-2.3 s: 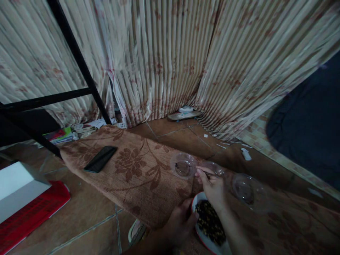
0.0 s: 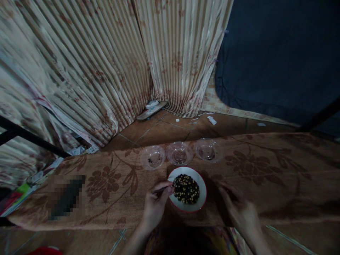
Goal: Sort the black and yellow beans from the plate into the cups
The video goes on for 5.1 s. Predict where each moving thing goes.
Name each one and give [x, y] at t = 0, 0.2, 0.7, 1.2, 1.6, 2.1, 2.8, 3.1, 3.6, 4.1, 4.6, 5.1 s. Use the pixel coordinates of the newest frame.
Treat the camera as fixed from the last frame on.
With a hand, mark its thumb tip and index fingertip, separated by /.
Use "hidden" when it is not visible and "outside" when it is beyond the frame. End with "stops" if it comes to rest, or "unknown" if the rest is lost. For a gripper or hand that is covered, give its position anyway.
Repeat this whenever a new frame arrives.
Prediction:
metal tweezers: [164, 188] [164, 189] [168, 184] [167, 183] stops
right hand: [222, 189]/[219, 184] [223, 187]/[220, 184] [215, 188]/[212, 185] stops

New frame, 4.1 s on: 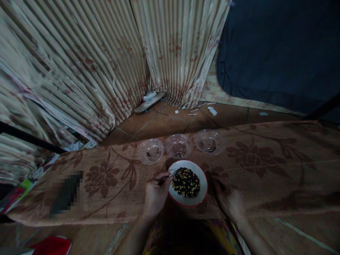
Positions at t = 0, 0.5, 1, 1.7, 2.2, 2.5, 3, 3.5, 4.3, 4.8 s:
metal tweezers: [166, 176] [166, 176] [166, 176] [167, 176] [167, 175] [167, 176] [166, 175] [158, 166] [162, 168] [164, 176]
left hand: [172, 177]/[171, 174] [172, 177]/[172, 174] [173, 177]/[172, 174] [173, 176]/[173, 175] [173, 177]/[172, 175] [172, 176]/[173, 175] [173, 176]/[173, 176] [165, 164]/[164, 164] [166, 169]/[166, 167] [168, 178]/[170, 175]

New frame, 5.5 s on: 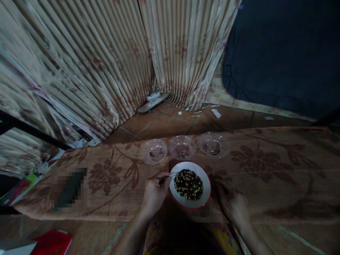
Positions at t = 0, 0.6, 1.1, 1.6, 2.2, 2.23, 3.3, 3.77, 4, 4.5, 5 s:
metal tweezers: [168, 176] [168, 175] [168, 175] [168, 174] [163, 152] [163, 152] [168, 173] stops
left hand: [171, 178]/[173, 176] [171, 177]/[173, 175] [170, 177]/[172, 174] [170, 175]/[171, 174] [172, 152]/[173, 151] [172, 152]/[173, 151] [172, 175]/[174, 172] stops

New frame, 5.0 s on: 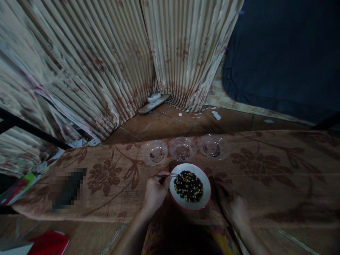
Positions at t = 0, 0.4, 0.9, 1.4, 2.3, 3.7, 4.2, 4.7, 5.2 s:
metal tweezers: [168, 176] [167, 175] [168, 175] [167, 175] [169, 175] [169, 175] [163, 171] [139, 157] [166, 176]
left hand: [172, 177]/[173, 175] [170, 176]/[171, 176] [172, 177]/[173, 175] [171, 176]/[172, 175] [171, 176]/[172, 176] [172, 176]/[172, 176] [166, 172]/[166, 172] [145, 156]/[143, 156] [170, 177]/[170, 177]

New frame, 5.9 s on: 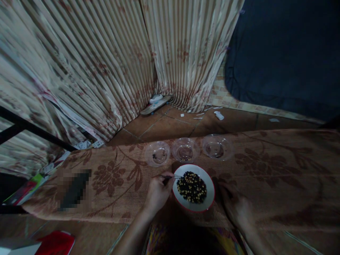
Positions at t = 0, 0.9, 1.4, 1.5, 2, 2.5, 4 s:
metal tweezers: [171, 177] [171, 177] [163, 171] [157, 168] [144, 161] [171, 176] [172, 176]
left hand: [175, 179]/[177, 179] [175, 178]/[176, 180] [167, 173]/[167, 173] [162, 169]/[161, 168] [147, 161]/[146, 161] [175, 177]/[175, 178] [177, 178]/[177, 179]

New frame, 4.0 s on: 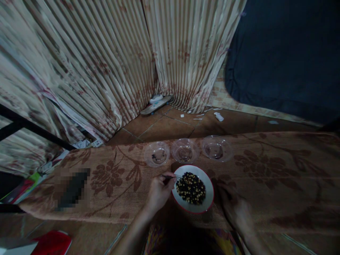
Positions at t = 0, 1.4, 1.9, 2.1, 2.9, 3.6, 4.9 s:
metal tweezers: [172, 177] [172, 177] [168, 160] [168, 150] [176, 174] stops
left hand: [176, 179]/[176, 180] [176, 179]/[177, 181] [173, 160]/[173, 161] [175, 151]/[174, 152] [180, 176]/[181, 174] stops

